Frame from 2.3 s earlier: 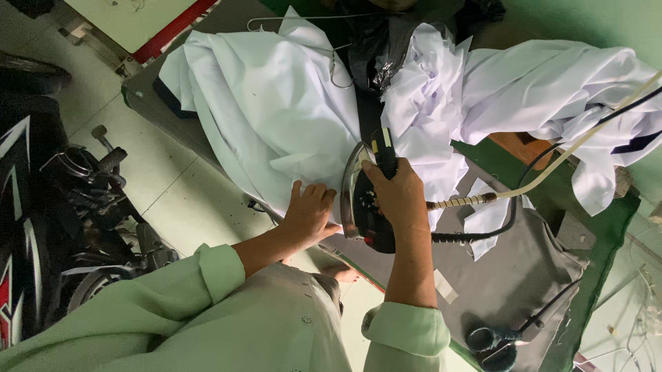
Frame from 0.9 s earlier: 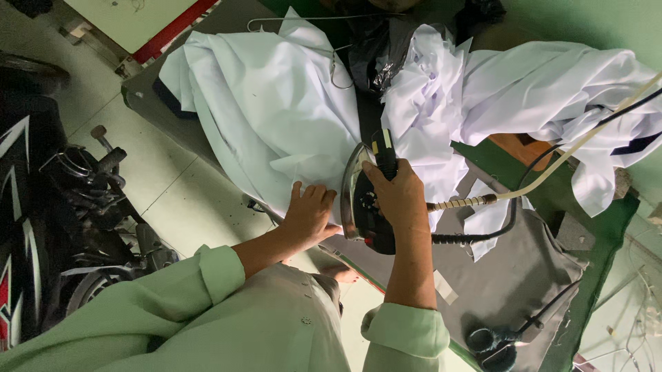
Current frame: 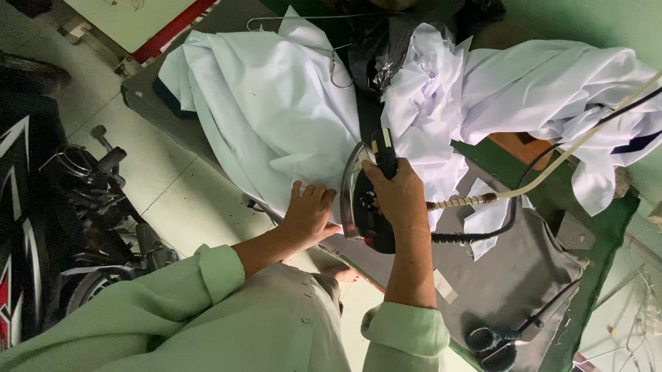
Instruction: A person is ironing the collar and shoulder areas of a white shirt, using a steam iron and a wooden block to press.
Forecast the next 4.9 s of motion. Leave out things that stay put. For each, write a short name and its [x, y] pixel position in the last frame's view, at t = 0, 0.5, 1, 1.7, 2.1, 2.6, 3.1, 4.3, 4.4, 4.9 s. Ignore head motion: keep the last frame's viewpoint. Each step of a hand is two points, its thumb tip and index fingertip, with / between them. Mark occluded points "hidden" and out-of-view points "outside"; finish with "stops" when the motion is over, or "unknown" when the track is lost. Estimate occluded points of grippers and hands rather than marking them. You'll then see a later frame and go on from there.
white shirt: [271, 112] [271, 112] [271, 112] [271, 112] [271, 112] [271, 112] [271, 112] [271, 112] [271, 112] [314, 94]
left hand: [337, 225]/[331, 195] [337, 226]/[331, 195] [337, 225]/[331, 195] [338, 227]/[332, 196] [339, 226]/[332, 195] [339, 225]/[332, 195] [339, 225]/[332, 195] [338, 222]/[340, 191] [340, 220]/[342, 188] [322, 157]/[316, 144]
right hand: [363, 164]/[383, 174] [364, 164]/[382, 175] [365, 163]/[383, 175] [364, 163]/[382, 174] [366, 162]/[382, 175] [366, 162]/[383, 175] [365, 162]/[383, 175] [373, 164]/[387, 174] [377, 165]/[389, 175] [379, 161]/[391, 173]

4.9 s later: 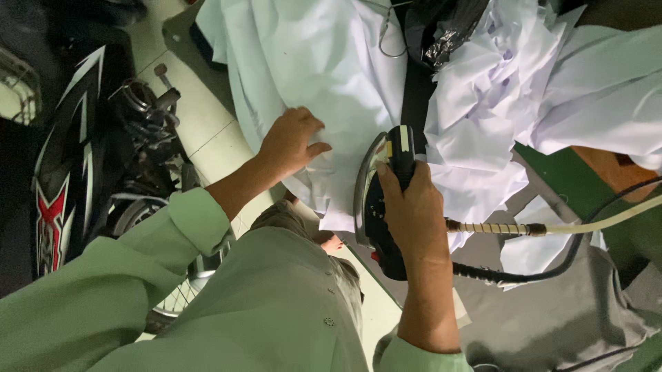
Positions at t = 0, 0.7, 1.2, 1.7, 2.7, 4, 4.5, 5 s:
black steam iron: [385, 203] [398, 206] [389, 208] [397, 220] [392, 230] [407, 234] [420, 237] [419, 239]
white shirt: [316, 74] [272, 87] [287, 78] [279, 83] [275, 96] [278, 98] [271, 105] [273, 108]
left hand: [326, 144]/[321, 127] [309, 186]/[284, 200] [347, 176]/[338, 187] [377, 159]/[367, 173] [334, 209]/[329, 208] [359, 227]/[364, 208] [382, 242]/[351, 212] [383, 246]/[351, 214]
right hand: [388, 164]/[402, 176] [398, 191]/[412, 185] [389, 178]/[411, 178] [394, 193]/[413, 198] [395, 197]/[418, 199] [413, 203]/[435, 202] [408, 207]/[435, 205] [408, 206]/[429, 209]

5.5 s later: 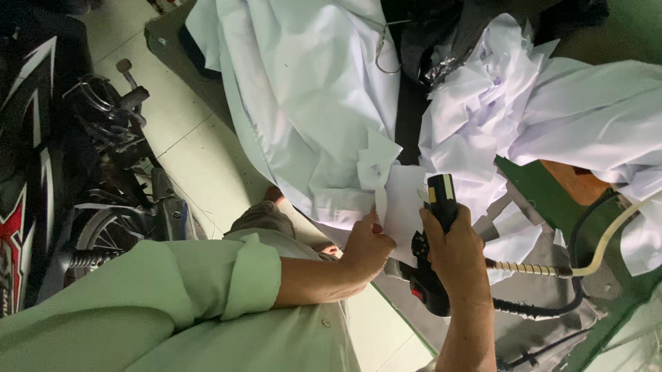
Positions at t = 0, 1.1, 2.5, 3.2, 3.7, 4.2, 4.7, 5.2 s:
black steam iron: [432, 244] [399, 226] [397, 214] stops
left hand: [399, 248]/[384, 218] [348, 191]/[335, 191] [385, 233]/[392, 207] [348, 224]/[352, 217] [349, 219]/[352, 216] [351, 227]/[351, 218] [347, 221]/[348, 217] [348, 221]/[347, 218]
right hand: [428, 209]/[448, 213] [402, 198]/[422, 204] [411, 171]/[411, 190] [410, 168]/[411, 189] [414, 169]/[414, 190] stops

